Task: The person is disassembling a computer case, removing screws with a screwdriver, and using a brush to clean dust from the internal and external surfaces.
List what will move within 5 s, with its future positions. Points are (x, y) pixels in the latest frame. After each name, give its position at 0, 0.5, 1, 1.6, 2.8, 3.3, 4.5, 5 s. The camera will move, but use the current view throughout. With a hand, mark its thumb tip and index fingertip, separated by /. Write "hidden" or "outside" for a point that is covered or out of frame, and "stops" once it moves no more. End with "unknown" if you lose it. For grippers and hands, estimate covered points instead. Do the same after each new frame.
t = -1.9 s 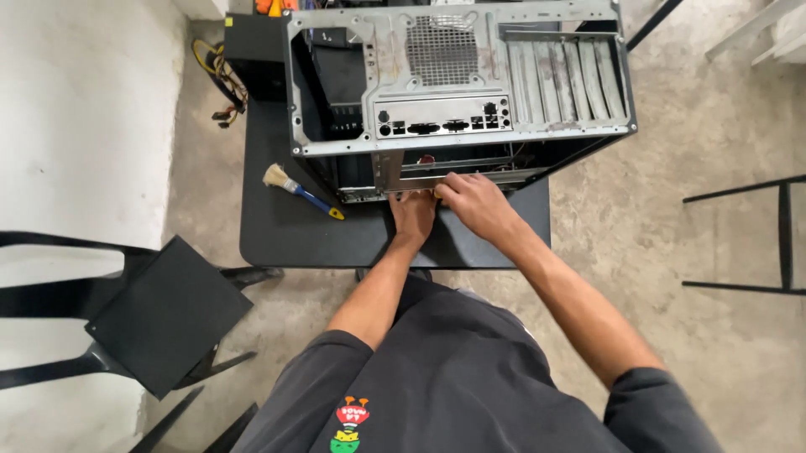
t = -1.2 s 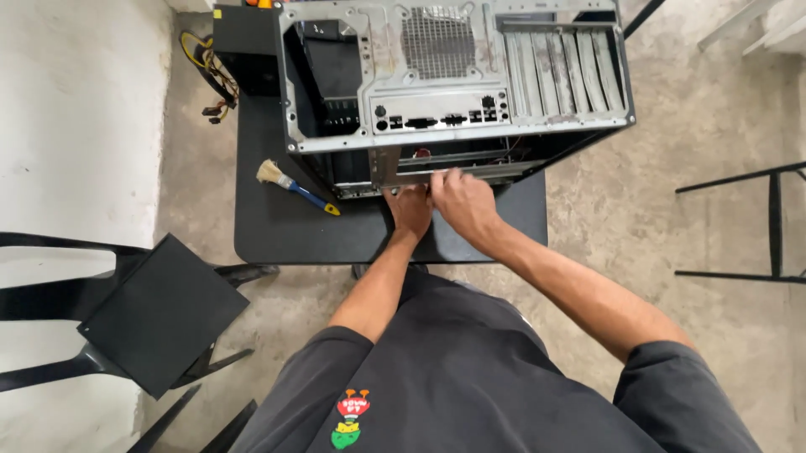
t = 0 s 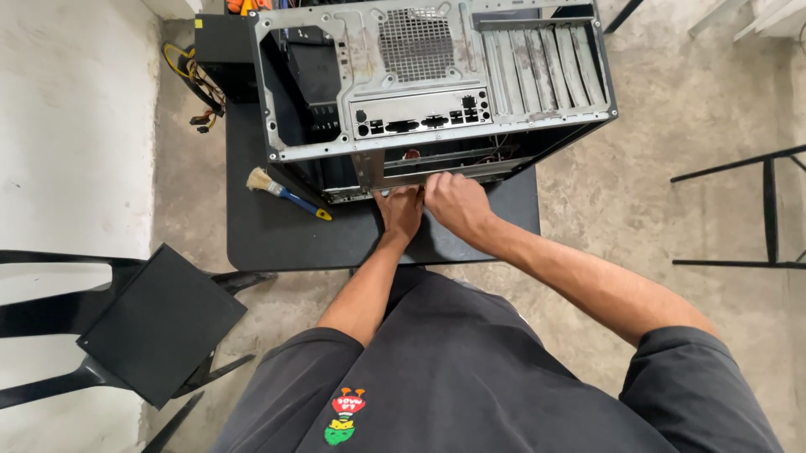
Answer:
yellow-handled screwdriver: hidden hidden hidden hidden hidden hidden (436, 206) (447, 238)
left hand: (419, 195)/(417, 197) (417, 193)/(413, 187) (421, 191)/(413, 190) (417, 189)/(410, 198) (420, 192)/(408, 199) (419, 198)/(414, 198) (415, 183)/(411, 191) (414, 186)/(415, 179)
right hand: (436, 191)/(439, 187) (437, 190)/(440, 191) (425, 194)/(429, 193) (433, 193)/(439, 189) (432, 189)/(436, 186) (428, 199)/(430, 197) (444, 203)/(451, 203) (455, 244)/(452, 247)

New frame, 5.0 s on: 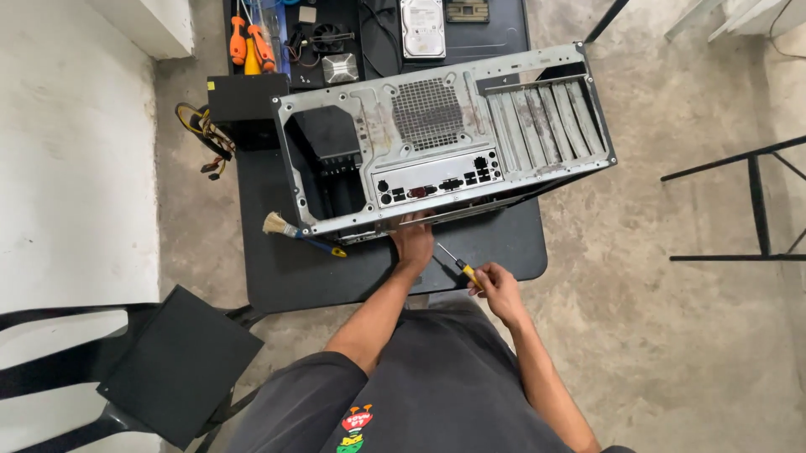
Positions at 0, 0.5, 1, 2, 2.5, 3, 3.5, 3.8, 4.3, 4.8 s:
yellow-handled screwdriver: (465, 268) (507, 278) (559, 269) (617, 27) (533, 77) (499, 130) (505, 137) (513, 211) (494, 279) (502, 251)
small silver screw: hidden hidden (549, 256) (633, 136) (531, 74) hidden hidden hidden hidden hidden
left hand: (429, 220)/(429, 213) (482, 260)/(485, 261) (548, 257)/(547, 250) (635, 4)/outside (547, 52)/(536, 27) (510, 106)/(494, 88) (515, 117)/(510, 98) (514, 188)/(528, 180) (505, 259)/(509, 264) (471, 237)/(451, 225)
right hand: (473, 273)/(470, 276) (480, 285)/(486, 286) (544, 263)/(546, 266) (630, 133)/(633, 131) (525, 78)/(528, 76) (517, 75)/(516, 75) (546, 116)/(545, 113) (560, 176)/(562, 170) (540, 239)/(539, 235) (502, 254)/(506, 252)

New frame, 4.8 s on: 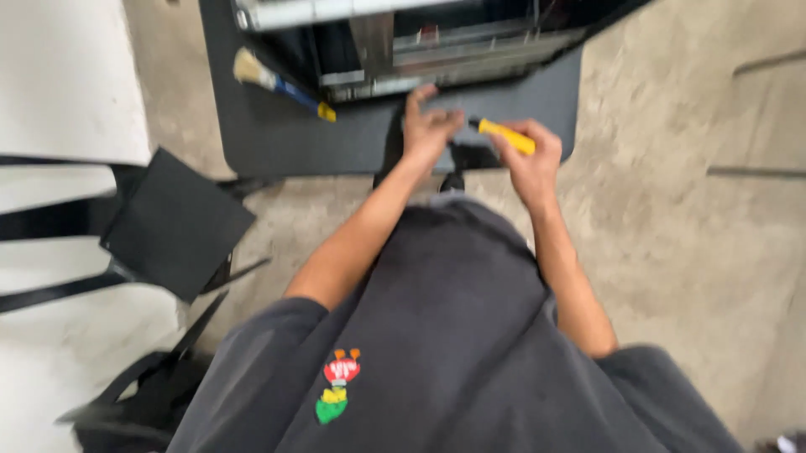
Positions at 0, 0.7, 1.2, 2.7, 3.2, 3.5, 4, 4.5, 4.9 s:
yellow-handled screwdriver: (494, 131) (501, 126) (543, 89) (564, 53) (564, 52) (562, 52) (558, 51) (559, 53) (541, 64)
left hand: (462, 114)/(442, 98) (491, 132)/(486, 135) (509, 99)/(526, 75) (491, 38)/(499, 29) (499, 46)/(494, 39) (500, 51)/(495, 39) (501, 50)/(496, 39) (501, 52)/(498, 40) (503, 57)/(494, 44)
right hand: (493, 134)/(498, 133) (493, 132)/(497, 121) (532, 86)/(536, 76) (562, 54)/(570, 43) (559, 51)/(570, 43) (558, 51)/(570, 43) (553, 50)/(565, 47) (552, 54)/(563, 45) (534, 71)/(554, 55)

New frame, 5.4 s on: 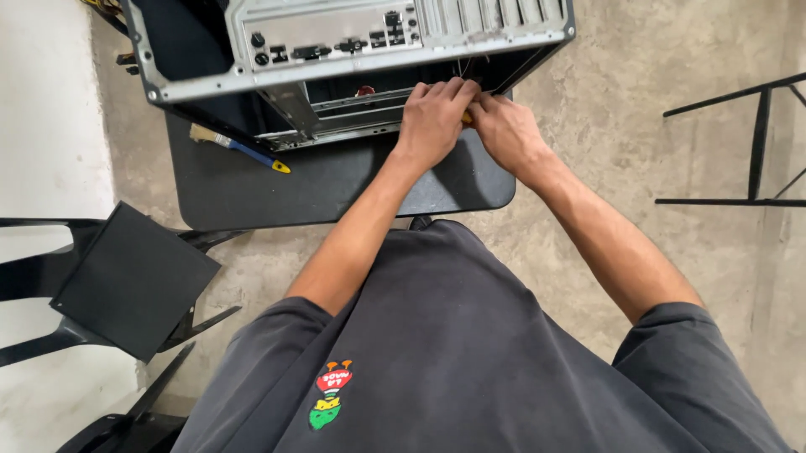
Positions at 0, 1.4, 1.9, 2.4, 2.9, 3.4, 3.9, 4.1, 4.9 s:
left hand: (463, 119)/(472, 89) (484, 114)/(467, 101) (476, 113)/(467, 96) (480, 116)/(467, 97) (474, 114)/(466, 105) (477, 111)/(467, 104) (476, 114)/(467, 106) (480, 113)/(467, 109) (473, 114)/(469, 112)

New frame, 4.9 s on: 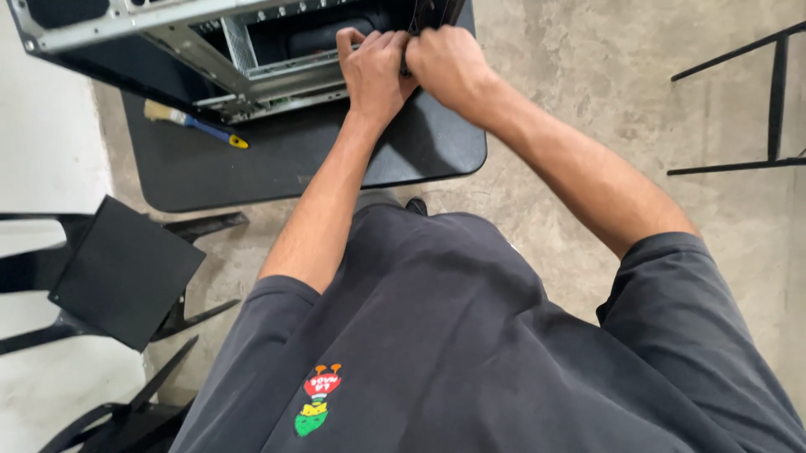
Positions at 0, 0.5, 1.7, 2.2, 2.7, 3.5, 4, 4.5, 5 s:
left hand: (412, 59)/(407, 57) (414, 58)/(406, 58) (420, 61)/(405, 53) (428, 66)/(410, 35) (417, 90)/(410, 79) (405, 79)/(396, 73) (380, 84)/(385, 89) (409, 90)/(406, 94) (417, 91)/(404, 77)
right hand: (427, 62)/(421, 61) (429, 63)/(419, 57) (422, 61)/(414, 53) (427, 67)/(423, 51) (422, 72)/(427, 72) (407, 73)/(411, 76) (422, 75)/(422, 75) (414, 83)/(414, 83) (420, 88)/(418, 82)

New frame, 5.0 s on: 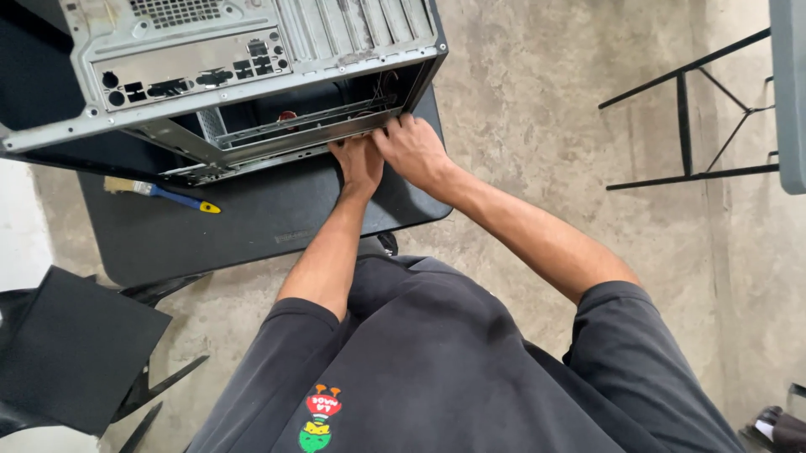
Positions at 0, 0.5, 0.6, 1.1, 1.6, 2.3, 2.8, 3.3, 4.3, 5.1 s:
yellow-handled screwdriver: hidden hidden hidden (457, 184) (478, 222) (456, 155) (350, 225) (339, 231) (339, 220) (162, 230)
small silver screw: hidden hidden hidden hidden (450, 182) (425, 70) outside outside hidden hidden
left hand: (379, 135)/(366, 123) (384, 137)/(376, 120) (381, 133)/(375, 127) (382, 139)/(374, 141) (446, 175)/(446, 173) (443, 156)/(451, 169) (352, 218)/(353, 242) (333, 228)/(339, 252) (336, 223)/(340, 237) (168, 243)/(152, 238)
right hand: (387, 139)/(384, 134) (389, 143)/(389, 139) (388, 140)/(388, 138) (475, 181)/(475, 181) (459, 188)/(459, 179) (447, 112)/(447, 111) outside outside (471, 202)/(470, 198) (244, 239)/(242, 220)

